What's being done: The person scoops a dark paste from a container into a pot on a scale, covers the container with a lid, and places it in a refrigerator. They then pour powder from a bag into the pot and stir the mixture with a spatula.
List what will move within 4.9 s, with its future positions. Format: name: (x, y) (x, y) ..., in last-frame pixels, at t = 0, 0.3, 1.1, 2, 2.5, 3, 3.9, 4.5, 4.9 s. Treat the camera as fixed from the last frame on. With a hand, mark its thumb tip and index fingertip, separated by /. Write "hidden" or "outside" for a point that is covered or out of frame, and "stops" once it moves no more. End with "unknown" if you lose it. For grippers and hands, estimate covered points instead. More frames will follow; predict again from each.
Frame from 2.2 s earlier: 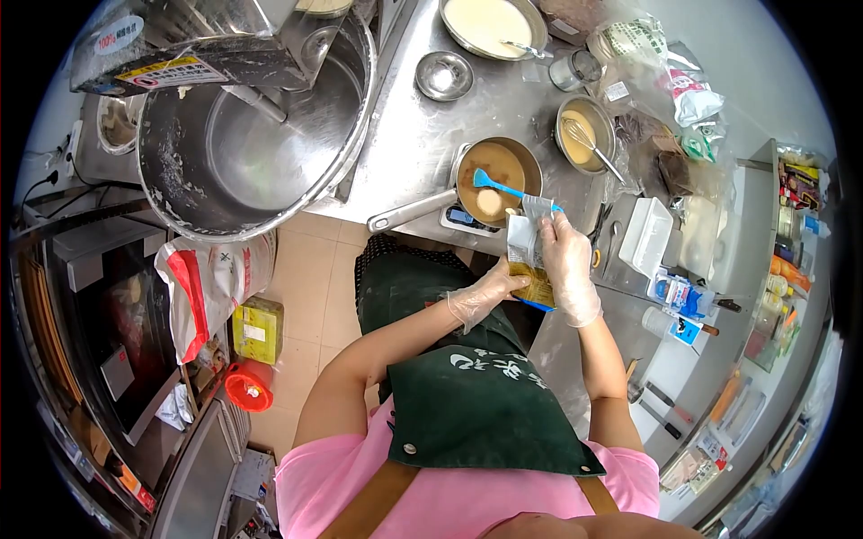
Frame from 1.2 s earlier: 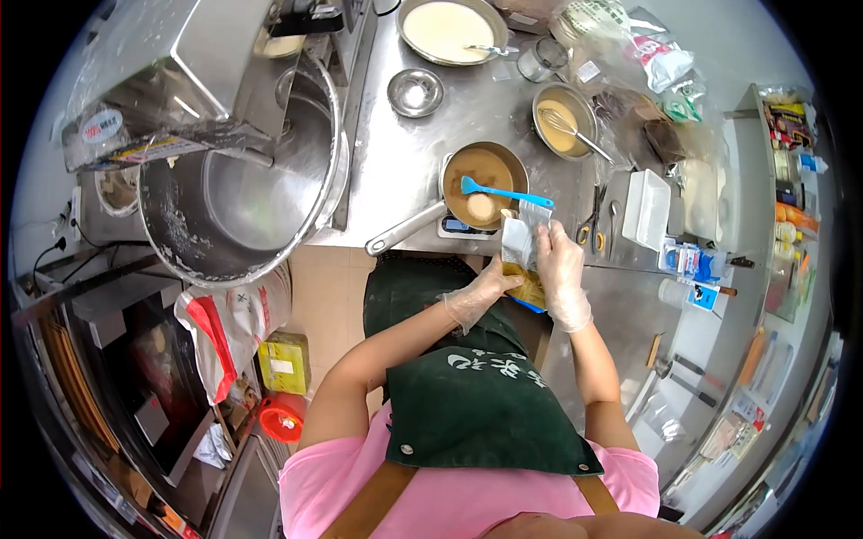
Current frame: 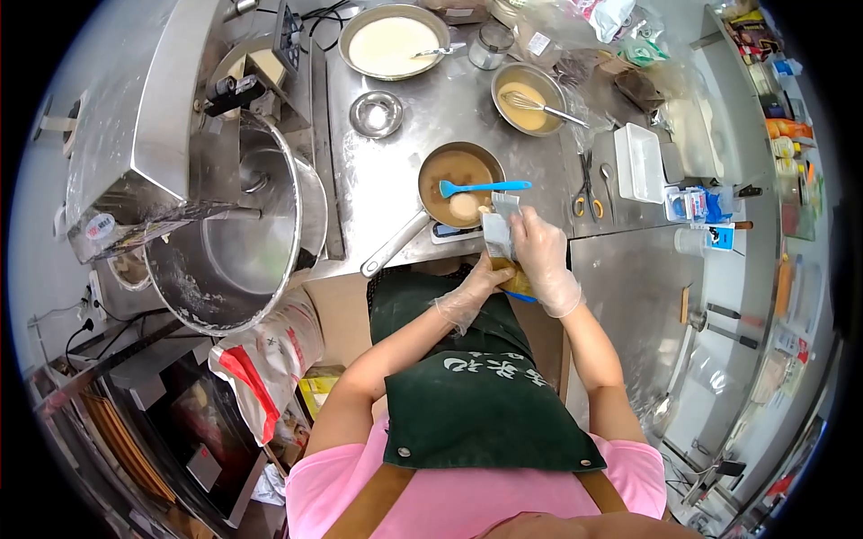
silver and gold powder bag: (506, 248) (503, 241) (500, 243) (501, 244) (504, 246) (566, 254) (768, 414) hidden hidden
left hand: (513, 269)/(509, 241) (521, 265)/(526, 247) (520, 264)/(529, 251) (519, 266)/(526, 251) (520, 268)/(522, 248) (542, 257)/(549, 223) (644, 244)/(653, 213) (454, 220)/(449, 204) (419, 235)/(409, 218)
right hand: (514, 217)/(519, 212) (503, 206)/(511, 204) (498, 203)/(508, 208) (502, 205)/(513, 211) (507, 209)/(518, 215) (586, 273)/(595, 259) (769, 417)/(762, 418) (690, 278)/(688, 271) (494, 182)/(492, 174)

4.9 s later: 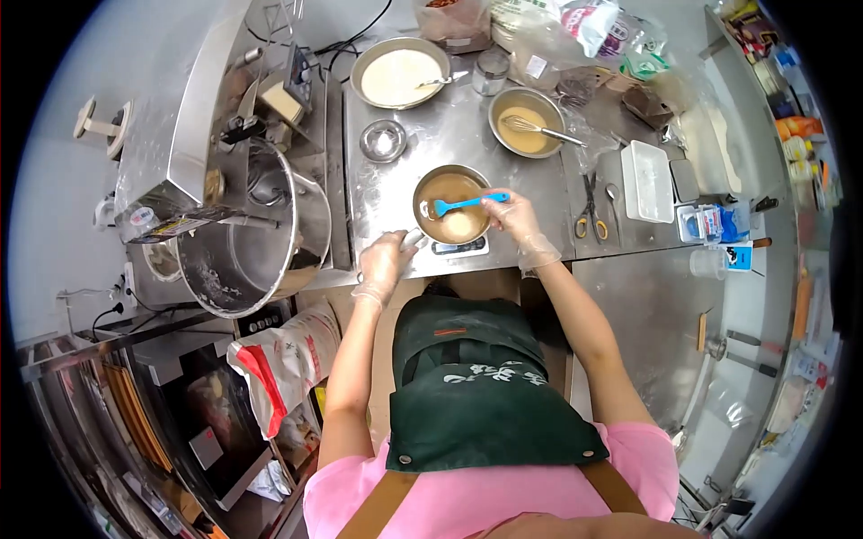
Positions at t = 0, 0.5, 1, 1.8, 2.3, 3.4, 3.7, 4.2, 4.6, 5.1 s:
steel saucepan with long handle: (452, 205) (502, 203) (545, 215) stops
blue silicone spatula: (468, 203) (519, 242) (539, 238) (546, 221) (545, 248) (531, 240) (532, 247) (550, 221) (550, 237) (541, 225)
left hand: (412, 250)/(404, 234) (459, 246)/(452, 230) (511, 254)/(506, 239) stops
right hand: (480, 202)/(481, 194) (524, 258)/(523, 247) (540, 253)/(541, 239) (545, 232)/(546, 222) (540, 258)/(547, 256) (529, 248)/(532, 245) (531, 256)/(536, 254) (547, 228)/(549, 227) (543, 246)/(549, 243) (540, 231)/(541, 224)

